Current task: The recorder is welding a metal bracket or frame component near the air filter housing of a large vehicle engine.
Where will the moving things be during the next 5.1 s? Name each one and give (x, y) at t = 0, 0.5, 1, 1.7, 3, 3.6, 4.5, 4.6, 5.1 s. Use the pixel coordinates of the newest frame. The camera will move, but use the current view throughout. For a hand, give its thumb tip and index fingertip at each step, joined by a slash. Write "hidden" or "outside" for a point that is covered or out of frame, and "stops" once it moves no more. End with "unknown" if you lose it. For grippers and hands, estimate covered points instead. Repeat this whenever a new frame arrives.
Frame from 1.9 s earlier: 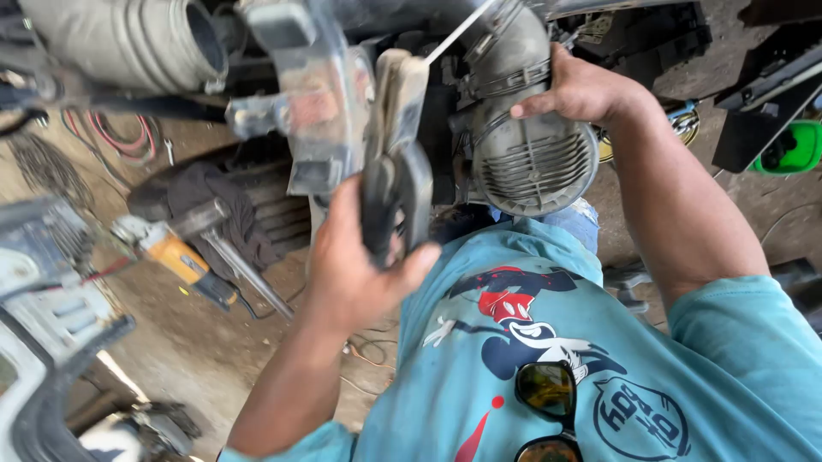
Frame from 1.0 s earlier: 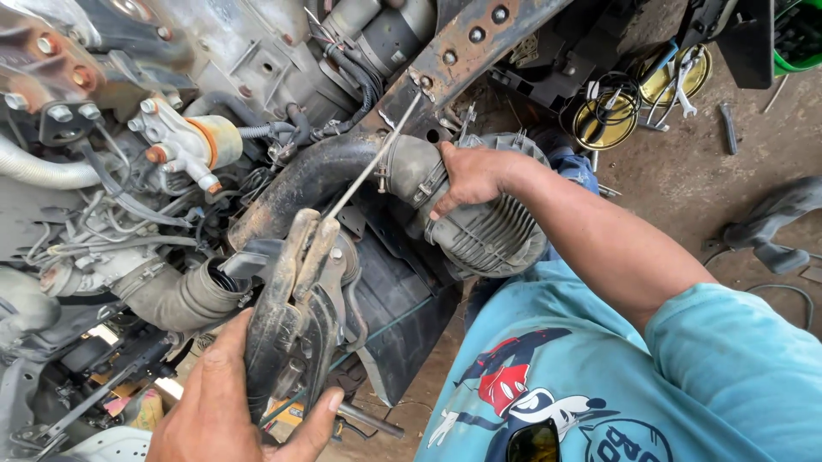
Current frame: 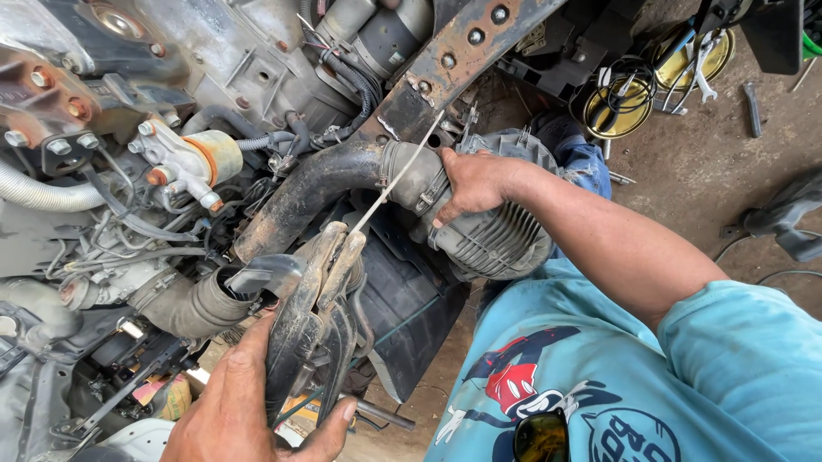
welding electrode holder with rod: (315, 321) (327, 319) (333, 322) (321, 311) (324, 325) (324, 326) (325, 327) (324, 325) (285, 331)
left hand: (343, 405)/(264, 310) (349, 400)/(273, 307) (353, 400)/(279, 302) (347, 386)/(276, 297) (344, 397)/(275, 304) (343, 396)/(275, 311) (351, 396)/(281, 302) (345, 397)/(281, 300) (325, 403)/(245, 319)

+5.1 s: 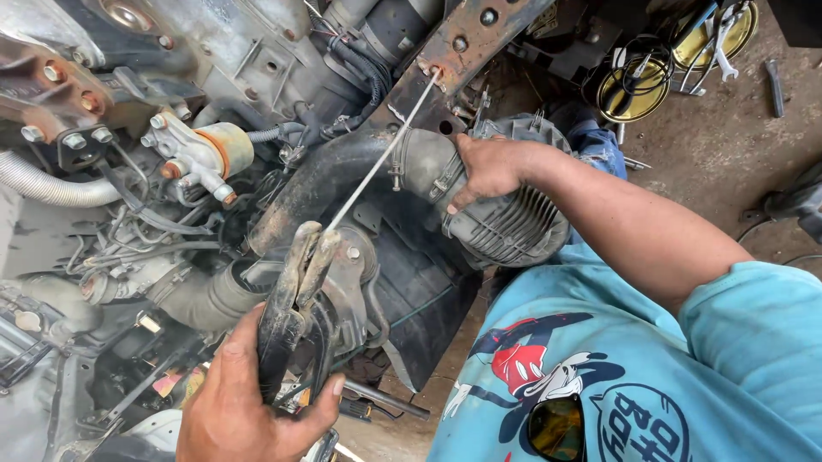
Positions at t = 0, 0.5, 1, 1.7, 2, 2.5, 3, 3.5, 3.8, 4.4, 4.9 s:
welding electrode holder with rod: (298, 314) (338, 309) (339, 309) (347, 311) (326, 319) (303, 320) (301, 316) (296, 315) (296, 318) (289, 313) (292, 320)
left hand: (339, 386)/(258, 302) (361, 376)/(296, 281) (360, 374)/(299, 284) (365, 376)/(303, 289) (360, 384)/(283, 306) (347, 376)/(267, 310) (345, 376)/(268, 308) (341, 377)/(265, 315) (340, 380)/(263, 314) (338, 373)/(261, 312) (340, 374)/(269, 314)

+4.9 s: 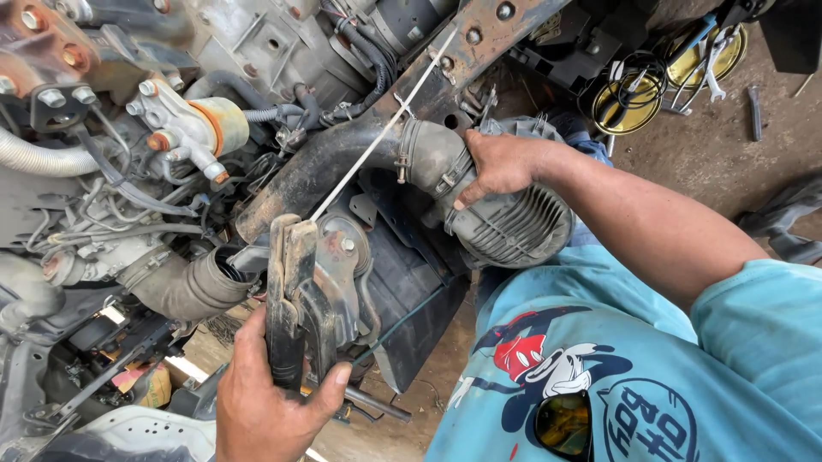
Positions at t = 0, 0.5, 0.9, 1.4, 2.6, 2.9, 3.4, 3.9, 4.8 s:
welding electrode holder with rod: (295, 305) (298, 306) (319, 319) (314, 320) (336, 310) (340, 309) (354, 313) (332, 310) (340, 313)
left hand: (345, 363)/(270, 299) (348, 367)/(271, 300) (352, 386)/(275, 307) (352, 388)/(272, 309) (362, 375)/(293, 293) (365, 375)/(297, 291) (368, 376)/(307, 288) (361, 376)/(287, 299) (367, 380)/(301, 300)
right hand: (461, 207)/(466, 136) (461, 205)/(470, 137) (462, 203)/(469, 137) (464, 203)/(466, 141) (467, 205)/(466, 141) (467, 205)/(465, 144) (467, 206)/(464, 146) (468, 203)/(464, 146) (473, 196)/(475, 175)

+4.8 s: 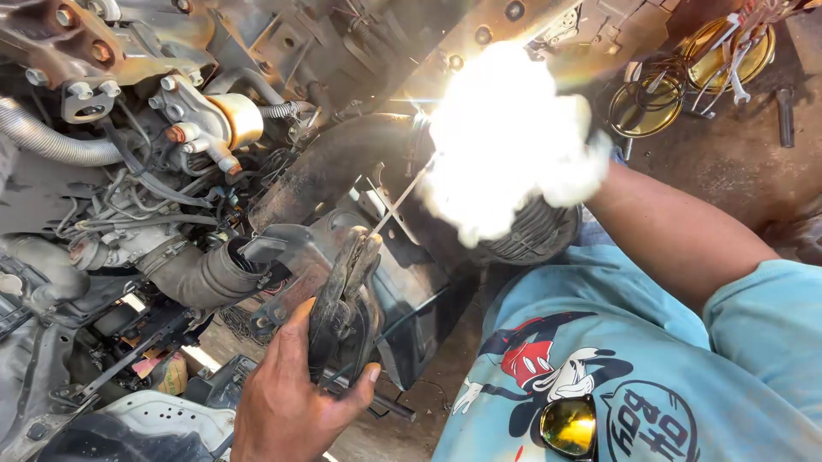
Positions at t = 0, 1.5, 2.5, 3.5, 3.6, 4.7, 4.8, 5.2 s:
welding electrode holder with rod: (345, 308) (346, 307) (341, 307) (349, 297) (346, 296) (353, 292) stops
left hand: (371, 374)/(307, 295) (372, 370)/(305, 293) (366, 376)/(294, 281) (371, 365)/(309, 268) (372, 368)/(303, 274) (374, 365)/(309, 264) (373, 367)/(305, 272) (374, 366)/(310, 267)
right hand: (478, 196)/(481, 175) (476, 202)/(475, 144) (475, 201)/(475, 142) (476, 203)/(476, 144) (477, 202)/(476, 143) (477, 203)/(472, 146) (481, 202)/(478, 148) (479, 201)/(481, 147)

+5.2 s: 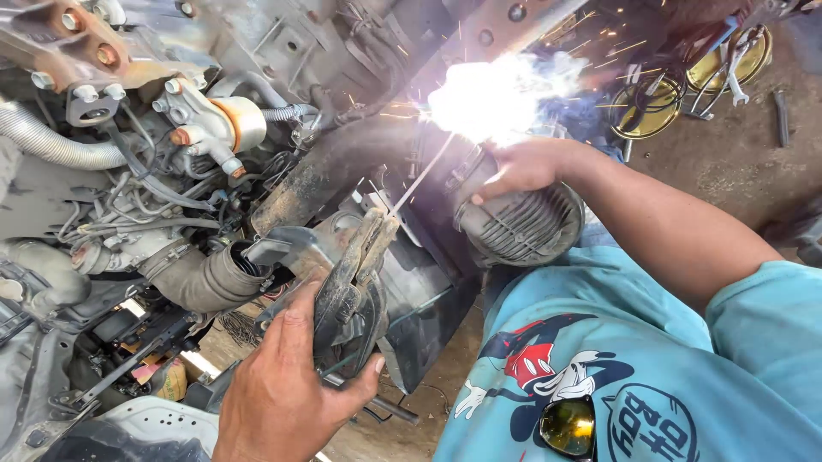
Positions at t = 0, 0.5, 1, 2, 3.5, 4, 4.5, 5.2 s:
welding electrode holder with rod: (353, 293) (342, 294) (352, 295) (337, 295) (347, 292) (326, 299) (322, 312) (348, 316)
left hand: (373, 366)/(310, 267) (366, 363)/(297, 276) (374, 364)/(311, 269) (365, 364)/(296, 275) (372, 357)/(310, 275) (363, 361)/(291, 292) (365, 364)/(298, 313) (378, 360)/(344, 317)
right hand: (478, 202)/(480, 150) (477, 203)/(472, 148) (479, 203)/(470, 155) (477, 202)/(472, 144) (475, 203)/(478, 182) (475, 200)/(475, 143) (506, 204)/(503, 138) (541, 187)/(546, 138)

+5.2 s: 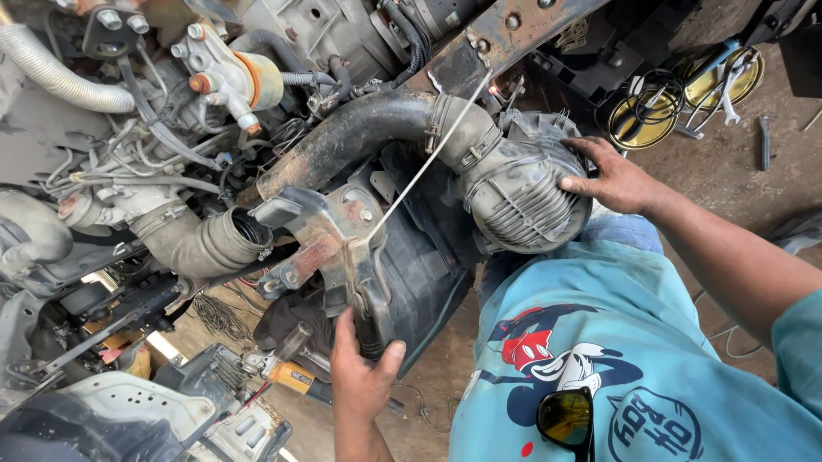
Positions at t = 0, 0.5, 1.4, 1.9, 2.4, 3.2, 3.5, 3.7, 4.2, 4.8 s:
welding electrode holder with rod: (366, 298) (351, 284) (403, 290) (399, 271) (365, 275) (377, 290) (388, 297) (418, 269) (461, 230) (451, 203)
left hand: (398, 344)/(359, 299) (392, 333)/(365, 295) (425, 318)/(404, 277) (428, 297)/(400, 263) (402, 302)/(364, 265) (413, 319)/(384, 281) (418, 329)/(398, 281) (447, 309)/(425, 263) (488, 266)/(469, 229) (483, 240)/(467, 210)
right hand: (562, 186)/(567, 139) (583, 137)/(572, 127) (584, 114)/(571, 133) (585, 122)/(581, 141) (580, 123)/(579, 144) (588, 111)/(576, 132) (577, 95)/(559, 116) (570, 88)/(541, 108) (566, 104)/(545, 118) (589, 184)/(577, 166)

